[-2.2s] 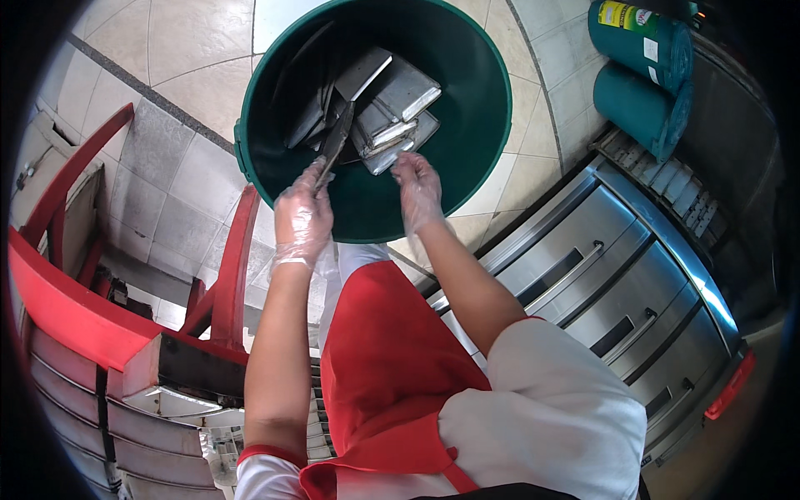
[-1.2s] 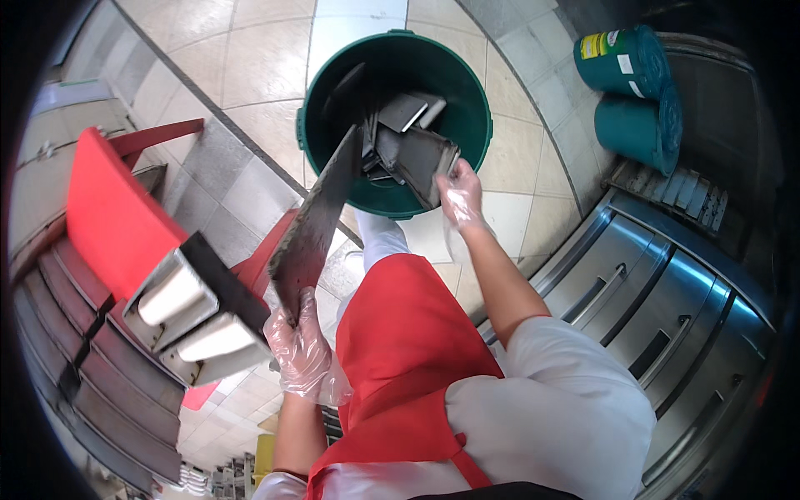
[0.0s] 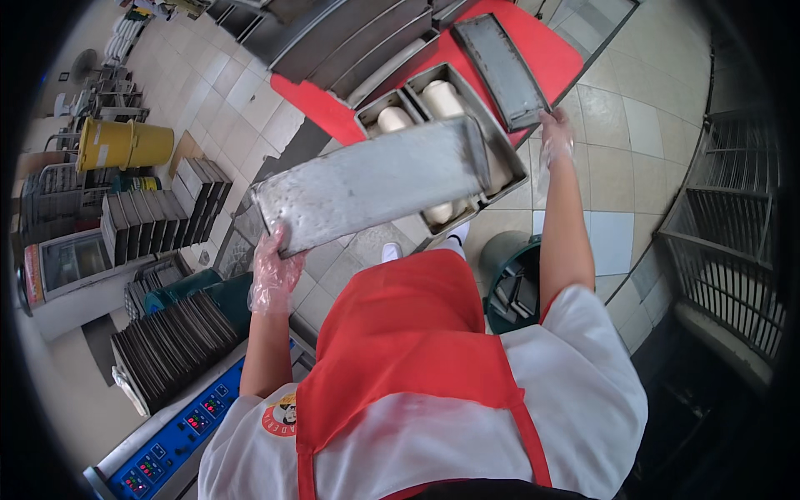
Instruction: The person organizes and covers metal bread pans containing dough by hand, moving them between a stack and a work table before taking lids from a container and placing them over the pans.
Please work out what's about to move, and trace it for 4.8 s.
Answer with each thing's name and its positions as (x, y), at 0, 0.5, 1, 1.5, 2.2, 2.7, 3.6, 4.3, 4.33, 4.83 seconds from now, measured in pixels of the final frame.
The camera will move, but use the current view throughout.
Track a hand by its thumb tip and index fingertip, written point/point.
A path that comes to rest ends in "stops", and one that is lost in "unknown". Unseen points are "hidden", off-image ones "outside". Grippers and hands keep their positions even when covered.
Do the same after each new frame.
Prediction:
long metal pan lid: (371, 185) (532, 237) (496, 188) (468, 128) (466, 130) (466, 130) (466, 130) (453, 128) (454, 129) (383, 193)
long metal pan lid: (501, 71) (502, 73) (502, 73) (502, 73) (491, 64) (585, 184) (460, 220) (411, 174) (412, 172) (360, 260)
double long bread pan with dough: (438, 144) (438, 144) (438, 144) (438, 144) (438, 144) (438, 144) (445, 158) (432, 151) (434, 151) (374, 227)
left hand: (279, 226)/(284, 212) (440, 74)/(420, 60) (410, 73)/(408, 75) (412, 71)/(412, 72) (410, 79)/(405, 75) (415, 75)/(411, 72) (412, 86)/(398, 93) (381, 95)/(383, 95) (379, 95)/(378, 95) (303, 185)/(308, 191)
right hand: (542, 108)/(551, 106) (564, 245)/(566, 259) (528, 191)/(539, 207) (515, 176)/(538, 182) (488, 81)/(494, 83) (610, 208)/(609, 211) (530, 276)/(540, 283) (504, 184)/(502, 189) (504, 184)/(501, 190) (453, 249)/(467, 251)

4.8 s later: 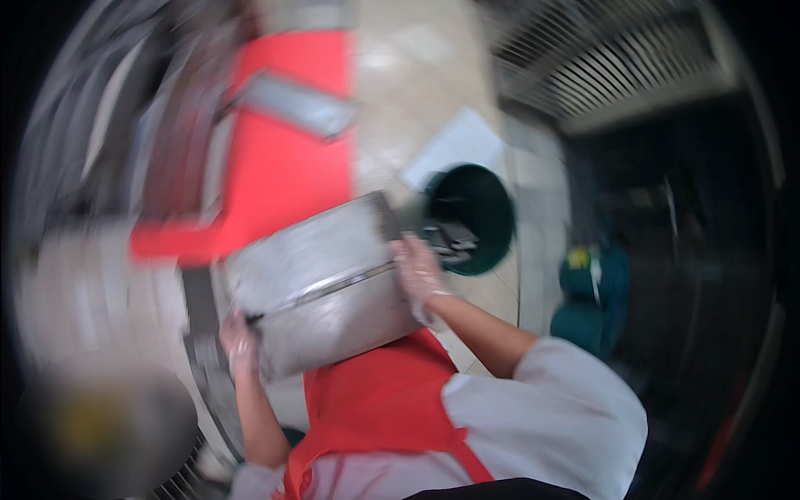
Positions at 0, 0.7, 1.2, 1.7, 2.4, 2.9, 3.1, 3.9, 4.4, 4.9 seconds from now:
long metal pan lid: (306, 254) (216, 307) (217, 329) (220, 326) (397, 278) (397, 278) hidden hidden hidden hidden
long metal pan lid: (335, 322) (287, 298) (252, 275) (232, 278) (404, 232) (404, 232) hidden hidden hidden hidden
double long bread pan with dough: (321, 289) (253, 306) (235, 302) (225, 301) (401, 252) (401, 252) hidden hidden hidden hidden
lidded double long bread pan: hidden hidden (203, 496) (203, 496) (203, 496) (224, 427) (219, 360) (242, 281) stops
left hand: (238, 308)/(245, 311) (255, 394)/(263, 391) (291, 361)/(288, 351) (277, 327)/(280, 321) (544, 342)/(517, 351) (329, 447)/(346, 435) (342, 352)/(358, 350) (282, 272)/(296, 277) (362, 188)/(368, 184) (429, 113)/(426, 110)
right hand: (395, 244)/(403, 239) (231, 207)/(235, 203) (173, 260)/(171, 250) (173, 299)/(170, 295) (222, 401)/(200, 407) (122, 406)/(116, 404) (96, 297)/(89, 313) (206, 249)/(180, 254) (170, 186)/(146, 194) (270, 206)/(249, 225)

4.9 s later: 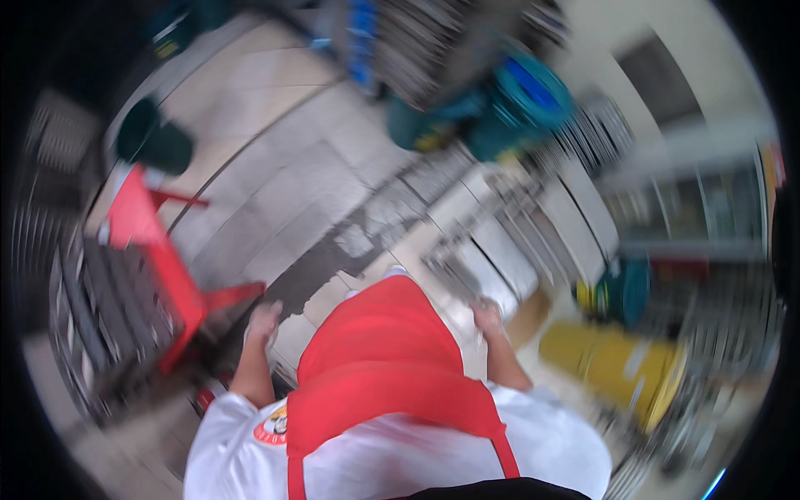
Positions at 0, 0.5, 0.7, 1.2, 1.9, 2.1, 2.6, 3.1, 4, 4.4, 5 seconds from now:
long metal pan lid: hidden (85, 244) (85, 244) (85, 244) (93, 256) (85, 201) (124, 121) (151, 140) hidden hidden hidden
left hand: (282, 308)/(276, 311) (218, 249)/(218, 254) (180, 265)/(185, 267) (110, 430)/(128, 440) (60, 177)/(58, 188) (84, 183)/(82, 189) (102, 201)/(97, 208) (102, 205)/(100, 211) stops
right hand: (471, 303)/(483, 299) (373, 172)/(377, 172) (270, 83)/(274, 81) (58, 187)/(59, 193) (98, 238)/(97, 238) (92, 167)/(93, 165) (122, 108)/(130, 108) (149, 138)/(158, 124) (154, 137)/(157, 139) (164, 140)/(168, 140) (158, 141)/(167, 141)

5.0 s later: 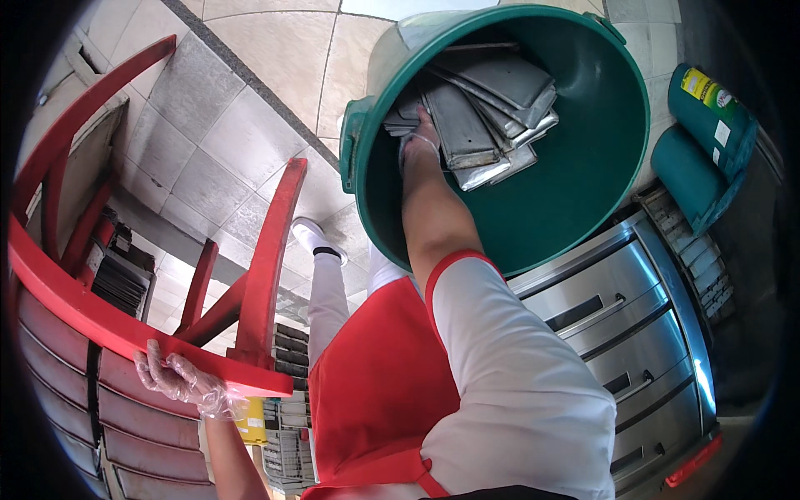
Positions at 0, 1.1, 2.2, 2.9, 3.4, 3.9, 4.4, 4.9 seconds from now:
triple bread pan with dough: (156, 495) (156, 495) (156, 495) (170, 491) (162, 481) (155, 470) (162, 476) (163, 480)
short metal pan lid: hidden (577, 383) (103, 383) (169, 480) outside outside outside outside
left hand: (168, 357)/(148, 344) (221, 426)/(199, 427) outside/(197, 491) (186, 494)/(184, 488) (163, 488)/(150, 475) (123, 482)/(116, 466) (126, 487)/(118, 470) (128, 488)/(119, 469)
right hand: (422, 104)/(416, 114) (563, 414)/(583, 371) (137, 371)/(97, 354) (140, 477)/(145, 423) unknown

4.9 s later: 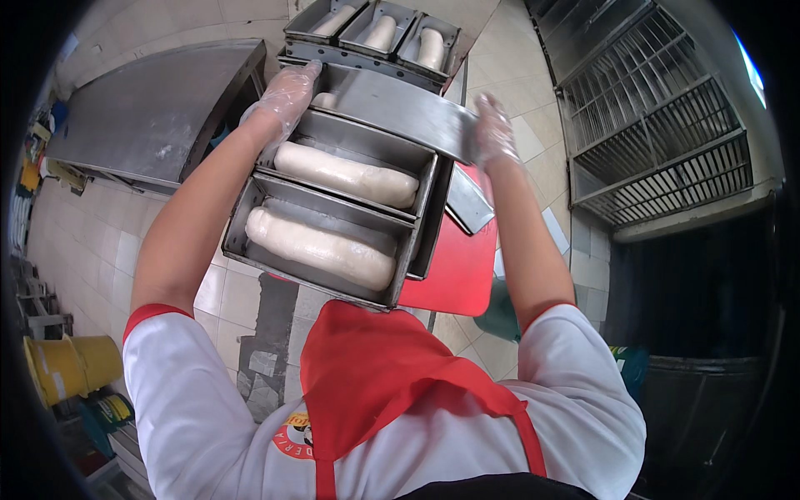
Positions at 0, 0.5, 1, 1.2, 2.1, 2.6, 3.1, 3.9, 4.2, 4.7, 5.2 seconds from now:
triple bread pan with dough: (346, 175) (337, 177) (307, 184) (307, 184) (352, 167) (335, 163) (288, 192) (341, 169) (351, 162) (357, 149) (357, 156)
short metal pan lid: (406, 114) (372, 101) stops
short metal pan lid: (469, 200) (465, 195) (462, 191) (459, 193) (461, 209) (349, 158) stops
short metal pan lid: hidden hidden hidden hidden (482, 223) (482, 223) (458, 185) (481, 258) (458, 271) (474, 254) (475, 252)
left hand: (314, 63)/(310, 78) (305, 77)/(302, 76) (159, 133)/(150, 140) (160, 151)/(149, 153) (277, 133)/(272, 136) (257, 137)/(254, 129) (245, 150)/(239, 137) (255, 170)/(264, 143) (265, 138)/(270, 134) (270, 127)/(277, 123) (280, 130)/(281, 124)
right hand: (482, 97)/(487, 94) (435, 84)/(441, 87) (456, 216)/(478, 195) (457, 210)/(474, 199) (469, 172)/(486, 178) (436, 125)/(455, 117) (459, 218)/(480, 192) (502, 245)/(501, 253) (471, 261)/(500, 260) (475, 239)/(505, 243) (473, 236)/(500, 243)

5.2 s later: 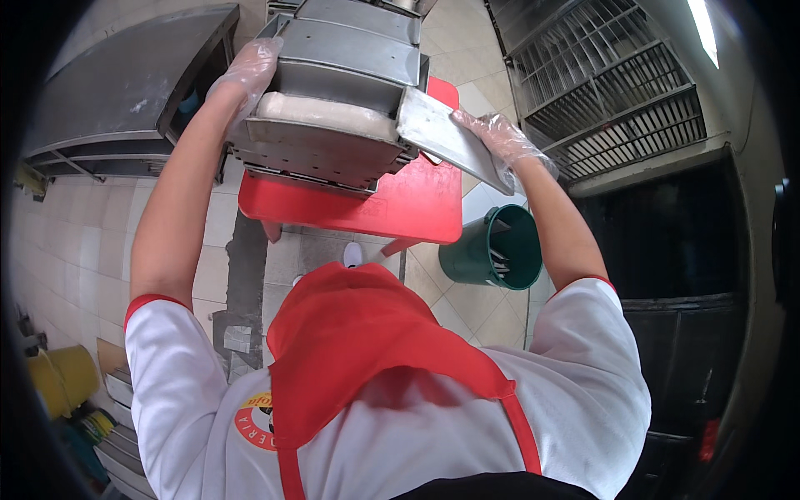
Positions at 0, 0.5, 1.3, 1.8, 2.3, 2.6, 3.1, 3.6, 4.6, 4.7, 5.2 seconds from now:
triple bread pan with dough: (340, 75) (342, 64) (339, 66) (341, 70) (342, 65) (329, 75) (315, 66) (79, 313) (137, 410) (142, 417) (130, 413)
short metal pan lid: (359, 16) (359, 16) (359, 16) (359, 16) (357, 16) (348, 22) outside (38, 228) (116, 401) (123, 412) hidden
short metal pan lid: (348, 51) (348, 51) (348, 51) (348, 51) (345, 49) (341, 54) (325, 35) (64, 308) (133, 410) (138, 417) hidden
short metal pan lid: (455, 140) (450, 145) (437, 140) (389, 123) (332, 100) (324, 105) (287, 119) (112, 398) (159, 417) (162, 417) hidden
left hand: (283, 40)/(276, 44) (363, 147)/(374, 73) (354, 145)/(371, 73) (258, 25)/(261, 28) (261, 29)/(262, 37) (252, 155)/(263, 169) (276, 153)/(274, 158) (127, 406)/(127, 394) (160, 418)/(170, 419) (163, 423)/(177, 424) (233, 463)/(246, 459)
right hand: (455, 119)/(474, 137) (458, 121)/(475, 138) (455, 104)/(464, 119) (452, 96)/(451, 84) (428, 54)/(428, 59) outside outside unknown

